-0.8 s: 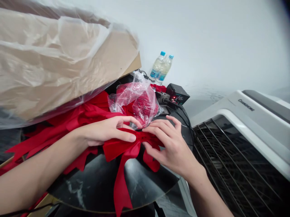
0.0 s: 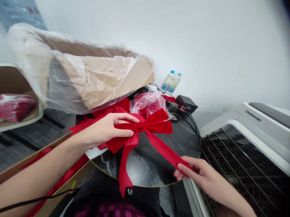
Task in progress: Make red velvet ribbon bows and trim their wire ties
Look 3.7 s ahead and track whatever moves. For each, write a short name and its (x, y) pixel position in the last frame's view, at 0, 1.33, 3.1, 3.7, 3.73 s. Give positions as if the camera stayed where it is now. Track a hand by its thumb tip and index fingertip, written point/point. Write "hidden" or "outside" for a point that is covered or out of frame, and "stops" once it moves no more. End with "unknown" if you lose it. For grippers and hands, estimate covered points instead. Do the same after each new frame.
red velvet ribbon bow: (141, 127) (150, 123) hidden hidden hidden
left hand: (137, 133)/(138, 122) (115, 126)/(117, 134) (10, 156)/(6, 156) (105, 132)/(111, 128) (105, 133)/(110, 129)
right hand: (180, 162)/(177, 168) (142, 129)/(142, 120) unknown

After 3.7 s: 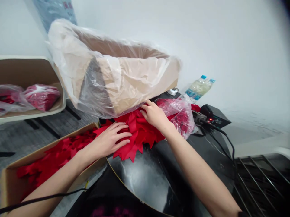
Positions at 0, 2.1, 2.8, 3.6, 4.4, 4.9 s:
red velvet ribbon bow: hidden (203, 168) (167, 138) stops
left hand: (129, 142)/(133, 137) (177, 161)/(177, 132) (169, 131)/(167, 131) (159, 131)/(157, 130) (159, 130)/(157, 130) (161, 127)/(157, 129)
right hand: (142, 111)/(139, 108) (230, 174)/(216, 171) (166, 125)/(164, 121) (166, 135)/(162, 130) (165, 130)/(164, 124) (166, 127)/(161, 122)

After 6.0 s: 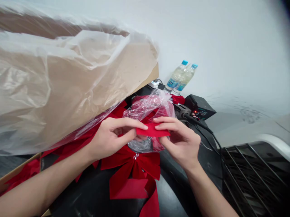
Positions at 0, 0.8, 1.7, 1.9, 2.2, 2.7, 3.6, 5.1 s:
red velvet ribbon bow: (136, 159) (136, 159) (136, 159) (136, 159) (136, 159) (138, 165) (147, 196) (161, 164)
small red velvet strip: (152, 130) (148, 132) (147, 134) (148, 135) (145, 134) (157, 176) outside (161, 168)
left hand: (140, 131)/(147, 128) (148, 136)/(145, 124) (146, 137)/(148, 127) (146, 138)/(148, 128) (145, 138)/(148, 129) (133, 164)/(136, 160) outside/(150, 183) (164, 164)/(150, 162)
right hand: (159, 133)/(155, 129) (152, 133)/(151, 127) (148, 140)/(147, 135) (147, 138)/(147, 137) (146, 140)/(146, 139) (161, 177)/(161, 182) outside (161, 174)/(161, 169)

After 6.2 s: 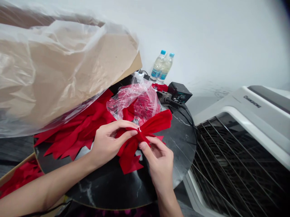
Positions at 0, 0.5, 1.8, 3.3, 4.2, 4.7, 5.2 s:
left hand: (137, 131)/(137, 130) (138, 131)/(136, 130) (139, 131)/(137, 127) (139, 133)/(135, 128) (137, 136)/(133, 129) (137, 140)/(135, 128) (139, 142)/(132, 123)
right hand: (141, 142)/(141, 139) (145, 141)/(143, 142) (145, 138)/(147, 143) (144, 134)/(148, 140) (142, 138)/(146, 142) (144, 138)/(146, 142) (145, 140)/(148, 144)

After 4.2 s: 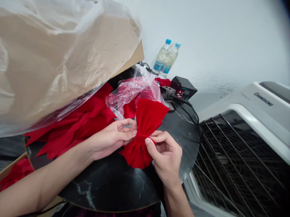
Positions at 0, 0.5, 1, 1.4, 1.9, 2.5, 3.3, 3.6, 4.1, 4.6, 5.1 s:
red velvet ribbon bow: (142, 135) (144, 133) (146, 135) (145, 152) (146, 150) (147, 144) (142, 133) (141, 134) (144, 144) (141, 142) (143, 140)
small red velvet strip: (142, 137) (144, 136) (145, 138) (147, 141) (150, 145) (154, 150) hidden hidden hidden (148, 149) (148, 146)
left hand: (141, 136)/(137, 128) (141, 141)/(138, 126) (143, 143)/(135, 121) (144, 136)/(142, 153) (148, 151)/(147, 144) (147, 153)/(140, 142) (142, 138)/(134, 132) (141, 140)/(133, 133) (146, 150)/(135, 142) (145, 145)/(132, 140) (147, 143)/(136, 137)
right hand: (146, 138)/(151, 144) (148, 139)/(152, 144) (150, 141)/(153, 145) (159, 164)/(156, 173) (163, 167)/(154, 163) (155, 197)/(146, 201) (167, 155)/(173, 141) (144, 152)/(142, 158) (163, 127)/(162, 133) (175, 166)/(168, 168) (139, 166)/(141, 174)

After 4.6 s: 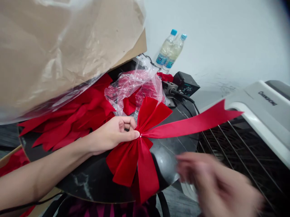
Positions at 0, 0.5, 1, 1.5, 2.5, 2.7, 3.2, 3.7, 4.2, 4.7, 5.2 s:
red velvet ribbon bow: (141, 136) (142, 134) (143, 139) (139, 134) (139, 141) (138, 143) (135, 146) (138, 142) (142, 133) (142, 133) (137, 127)
small red velvet strip: (148, 143) (148, 140) (147, 147) (143, 143) (139, 142) (138, 143) (135, 146) (139, 141) (141, 133) (142, 133) (138, 127)
left hand: (145, 139)/(131, 134) (146, 137)/(135, 130) (146, 139)/(136, 138) (141, 132)/(135, 135) (140, 140)/(137, 128) (142, 142)/(135, 128) (138, 146)/(139, 128) (144, 142)/(141, 124) (143, 134)/(139, 118) (141, 131)/(134, 115) (139, 129)/(131, 111)
right hand: (175, 161)/(167, 163) (137, 160)/(139, 168) (178, 124)/(175, 132) (167, 171)/(169, 158) (155, 154)/(141, 148) (150, 148)/(141, 145) (140, 146)/(139, 143) (147, 139)/(142, 130) (148, 132)/(144, 143) (147, 134)/(149, 145) (140, 142)/(139, 144)

